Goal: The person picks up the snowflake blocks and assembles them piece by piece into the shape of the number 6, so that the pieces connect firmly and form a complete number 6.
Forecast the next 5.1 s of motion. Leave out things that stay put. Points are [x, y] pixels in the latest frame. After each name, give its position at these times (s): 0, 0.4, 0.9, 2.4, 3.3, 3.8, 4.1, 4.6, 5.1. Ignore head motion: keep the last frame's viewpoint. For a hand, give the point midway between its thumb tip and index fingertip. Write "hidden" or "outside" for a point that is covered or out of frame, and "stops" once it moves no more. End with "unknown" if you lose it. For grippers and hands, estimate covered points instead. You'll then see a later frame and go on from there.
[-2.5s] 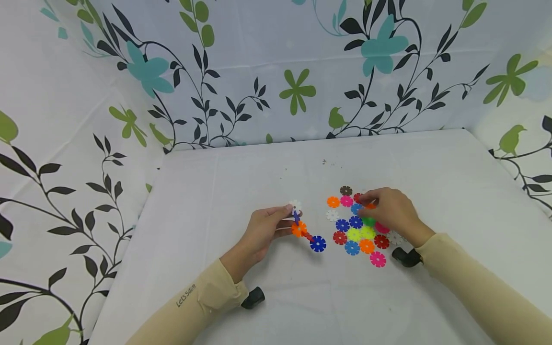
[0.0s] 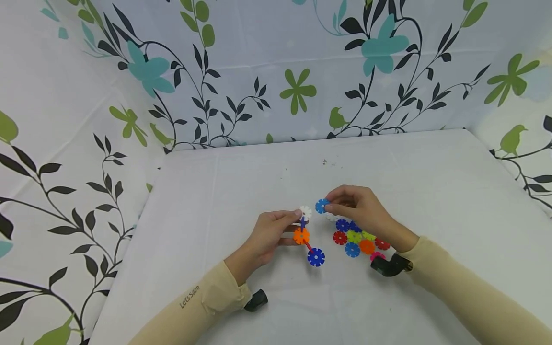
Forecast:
multicolored snowflake block chain: [302, 236] [304, 237] [304, 238] [307, 240] [311, 247] [311, 244] [311, 240] [313, 239] [318, 235]
light blue snowflake block: [322, 206] [320, 204] [318, 206] [318, 208] [314, 211] [310, 209] [303, 206] stops
right hand: [321, 205] [319, 204] [318, 206] [318, 210] [313, 209] [321, 194] [330, 185] [339, 179] [334, 200]

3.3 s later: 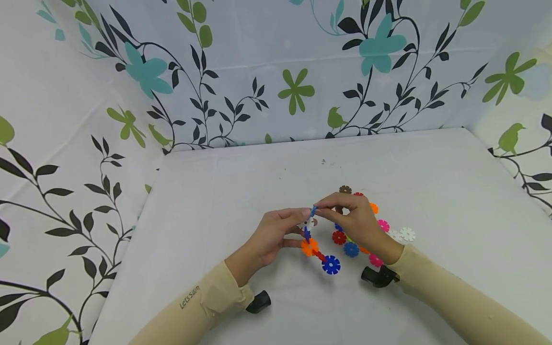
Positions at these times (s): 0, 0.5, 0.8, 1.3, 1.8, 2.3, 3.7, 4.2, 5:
multicolored snowflake block chain: [310, 247] [310, 244] [310, 240] [312, 239] [316, 235] [317, 243] stops
light blue snowflake block: [312, 211] [308, 209] [302, 206] [300, 207] [299, 206] [302, 212] [307, 214] stops
white snowflake block: [331, 216] [331, 216] [331, 216] [331, 216] [331, 216] [330, 216] [325, 213] [318, 203] [315, 202]
left hand: [307, 213] [303, 211] [298, 208] [297, 208] [296, 210] [299, 215] [305, 217] stops
right hand: [311, 209] [320, 194] [329, 184] [338, 178] [332, 200] [329, 214] [323, 211] [317, 201] [315, 200]

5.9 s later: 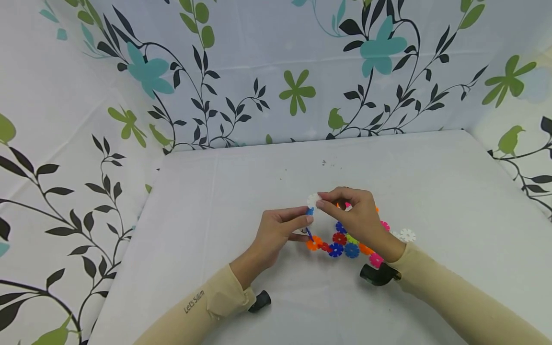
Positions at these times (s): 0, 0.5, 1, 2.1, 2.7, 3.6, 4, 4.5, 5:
light blue snowflake block: [310, 211] [313, 215] [311, 214] [300, 221] [298, 217] [299, 218] stops
white snowflake block: [313, 200] [314, 203] [313, 206] [301, 209] [295, 205] [296, 206] [297, 207] stops
left hand: [307, 213] [310, 216] [310, 216] [298, 209] [294, 207] [294, 209] [295, 210] [299, 213] [299, 213]
right hand: [315, 202] [316, 204] [314, 207] [329, 187] [360, 163] [370, 174] [357, 192] [356, 196] [353, 202]

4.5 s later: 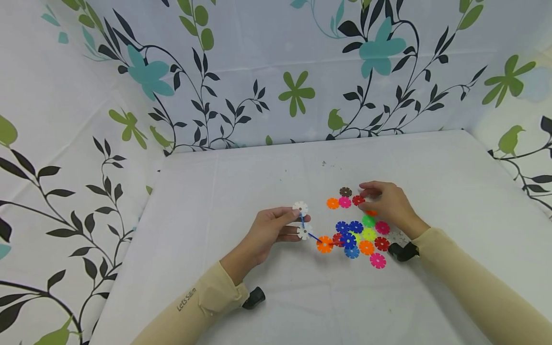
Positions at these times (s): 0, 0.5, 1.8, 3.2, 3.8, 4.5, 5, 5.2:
multicolored snowflake block chain: [324, 244] [325, 246] [322, 250] [315, 258] [315, 259] [316, 262] [327, 259] [317, 261]
white snowflake block: [300, 208] [300, 209] [302, 210] [307, 213] [309, 215] [310, 217] stops
red snowflake block: [358, 200] [357, 200] [349, 194] [318, 204] [317, 205] stops
left hand: [298, 213] [298, 214] [299, 214] [302, 215] [305, 215] [308, 217] stops
right hand: [355, 196] [353, 202] [346, 198] [316, 204] stops

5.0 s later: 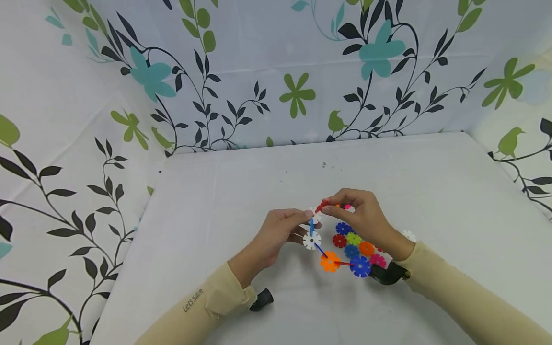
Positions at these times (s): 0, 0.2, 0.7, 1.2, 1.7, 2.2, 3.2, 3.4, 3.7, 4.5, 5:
multicolored snowflake block chain: [328, 260] [317, 261] [313, 264] [304, 248] [307, 241] [311, 238] [316, 236] [316, 238] [316, 238] [311, 243] [306, 255]
light blue snowflake block: [311, 228] [307, 229] [304, 231] [294, 222] [291, 222] [292, 221] [297, 223] [297, 223] [300, 225] [296, 226] [298, 231]
white snowflake block: [314, 217] [312, 218] [310, 218] [298, 212] [292, 209] [290, 211] [294, 213] [296, 214] [301, 217] [296, 217] [304, 222]
red snowflake block: [322, 206] [319, 209] [319, 209] [307, 202] [297, 198] [295, 198] [296, 199] [297, 199] [302, 201] [300, 202] [310, 212]
dark blue snowflake block: [355, 228] [355, 228] [355, 228] [355, 228] [355, 228] [355, 228] [356, 227] [356, 227] [356, 227] [346, 210] [334, 207]
left hand: [310, 217] [310, 213] [312, 211] [301, 201] [293, 198] [291, 199] [292, 200] [294, 200] [297, 203] [297, 204] [303, 211]
right hand: [319, 209] [319, 208] [316, 209] [333, 183] [353, 172] [354, 188] [350, 229] [350, 228] [351, 228] [344, 209] [332, 206]

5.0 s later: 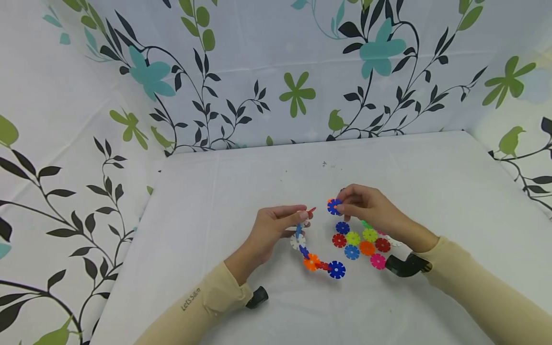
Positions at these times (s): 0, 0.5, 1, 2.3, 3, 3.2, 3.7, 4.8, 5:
multicolored snowflake block chain: [306, 255] [308, 257] [312, 256] [306, 260] [304, 261] [300, 261] [294, 255] [319, 246] [319, 247]
light blue snowflake block: [298, 231] [303, 233] [306, 236] [299, 242] [302, 248] [298, 248] [291, 240] [308, 239] [309, 240]
white snowflake block: [304, 221] [308, 224] [309, 225] [302, 231] [300, 237] [296, 237] [290, 228] [300, 230] [300, 231]
red snowflake block: [310, 212] [315, 216] [316, 217] [308, 223] [309, 228] [305, 228] [295, 218] stops
dark blue snowflake block: [335, 207] [328, 208] [327, 209] [317, 216] [314, 218] [311, 216] [300, 208] stops
right hand: [333, 206] [327, 206] [326, 208] [322, 207] [356, 181] [361, 179] [372, 180] [367, 208] [366, 210]

